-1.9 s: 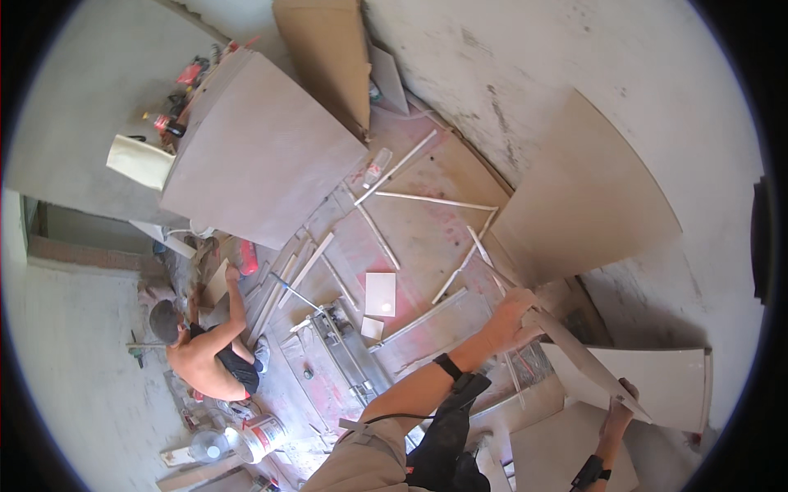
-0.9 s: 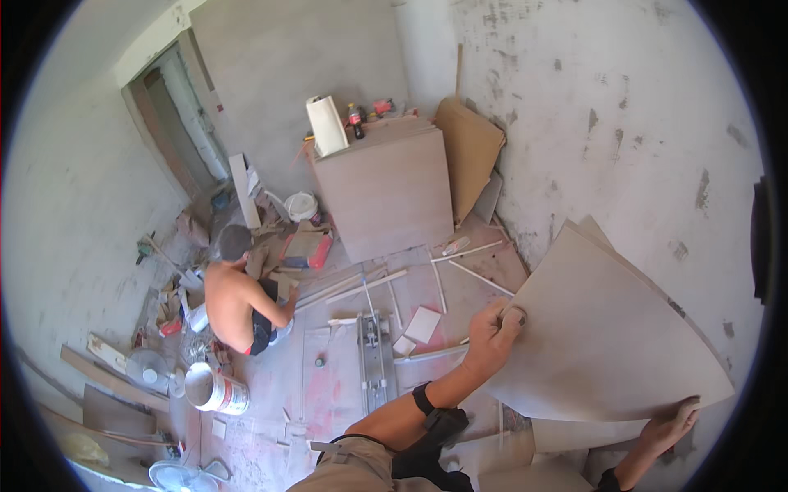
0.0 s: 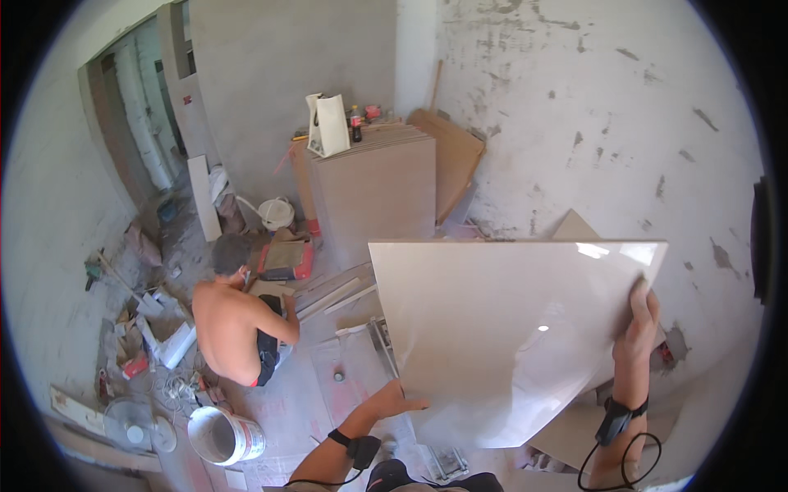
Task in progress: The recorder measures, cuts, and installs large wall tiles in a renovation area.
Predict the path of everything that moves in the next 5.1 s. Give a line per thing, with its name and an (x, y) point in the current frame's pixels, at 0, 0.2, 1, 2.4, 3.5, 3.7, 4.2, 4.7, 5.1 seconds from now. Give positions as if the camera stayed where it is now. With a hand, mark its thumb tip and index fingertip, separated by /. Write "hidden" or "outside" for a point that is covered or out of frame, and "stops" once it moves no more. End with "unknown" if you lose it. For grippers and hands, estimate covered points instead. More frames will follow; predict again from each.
large glossy beige tile: (505, 330) (500, 356) (418, 444) (373, 429) (389, 423) (401, 419) (405, 415) stops
left hand: (423, 395)/(427, 383) (438, 449)/(442, 434) (407, 453)/(405, 448) (353, 416)/(354, 415) (356, 407)/(361, 411) (368, 407)/(371, 411) (375, 404)/(377, 404) (373, 396)/(378, 399) (376, 396)/(380, 398)
right hand: (650, 280)/(627, 276) (630, 261)/(608, 262) outside outside (416, 485)/(405, 487) (423, 480)/(414, 484) (426, 475)/(419, 479) stops

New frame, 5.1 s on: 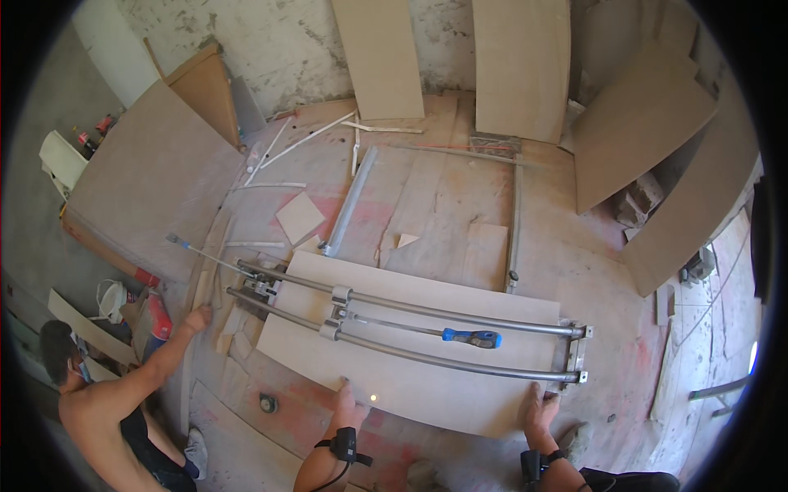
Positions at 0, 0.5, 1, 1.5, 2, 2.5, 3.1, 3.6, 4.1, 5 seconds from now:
large glossy beige tile: (408, 346) (407, 344) (405, 344) (398, 344) (401, 337) (403, 335) (405, 344) (406, 348) (406, 349) (383, 330)
tile cutter scoring handle with blue grip: (451, 335) (451, 335) (451, 335) (451, 335) (451, 335) (445, 335) (527, 347) (651, 353) (633, 357) (315, 287)
left hand: (347, 375)/(357, 371) (335, 375)/(345, 369) (335, 375)/(347, 371) (348, 388)/(346, 377) (346, 372)/(361, 383) (352, 376)/(365, 374) (351, 384)/(351, 376) (329, 376)/(343, 374) (355, 384)/(354, 375) (357, 375)/(371, 386)
right hand: (536, 383)/(542, 392) (529, 381)/(540, 384) (529, 388)/(540, 380) (525, 385)/(540, 378) (522, 394)/(545, 375) (452, 349)/(447, 326) (531, 355)/(539, 341) (649, 358)/(658, 353) (628, 364)/(636, 357) (319, 298)/(339, 292)

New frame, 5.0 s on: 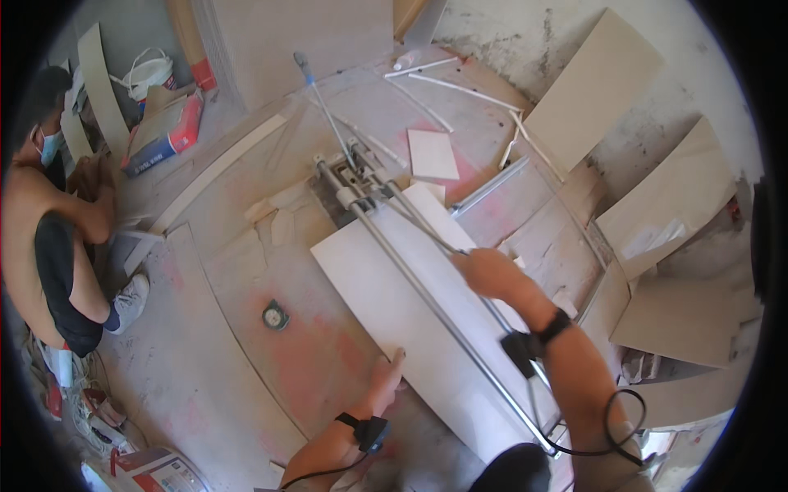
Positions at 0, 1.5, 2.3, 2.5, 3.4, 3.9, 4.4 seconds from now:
large glossy beige tile: (425, 314) (431, 326) (431, 326) (431, 326) (431, 326) (431, 326) (458, 307)
tile cutter scoring handle with blue grip: (461, 256) hidden (562, 423) (570, 436) (568, 419) (571, 427) (571, 427)
tile cutter breaker lever with blue grip: (316, 96) (398, 109) (331, 107) stops
left hand: (396, 347)/(392, 361) (328, 313)/(320, 300) (312, 301)/(303, 291) (300, 301)/(292, 293) (380, 380)/(384, 381) (384, 390)/(379, 400) (428, 398)/(419, 409)
right hand: (454, 268)/(466, 273) (367, 128)/(367, 137) (564, 415)/(568, 415) (567, 440)/(574, 437) (565, 412)/(566, 408) (560, 383)/(562, 378) (533, 372)/(537, 370)

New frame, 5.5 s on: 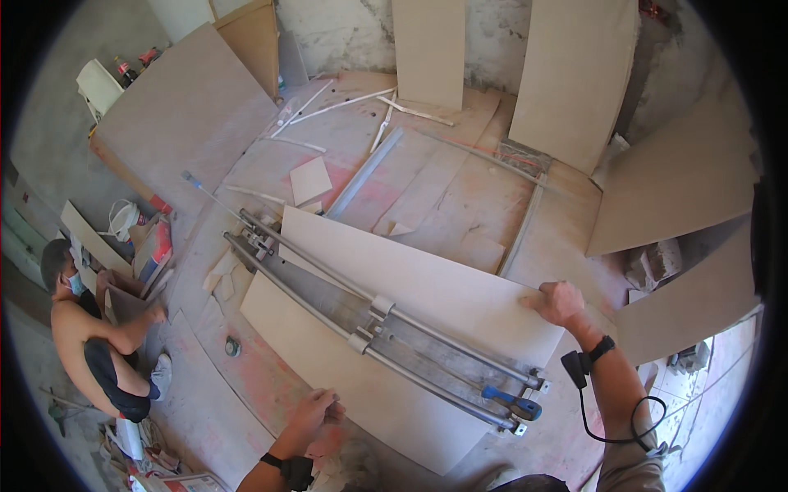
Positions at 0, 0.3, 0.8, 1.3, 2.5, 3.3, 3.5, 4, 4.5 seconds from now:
large glossy beige tile: (421, 285) (438, 270) (448, 281) outside hidden hidden hidden hidden hidden
left hand: (331, 387)/(337, 397) (326, 371)/(333, 379) (397, 260)/(434, 277) (68, 299)/outside unknown
right hand: (523, 301)/(542, 298) (551, 272)/(574, 267) (602, 262)/(636, 257) unknown

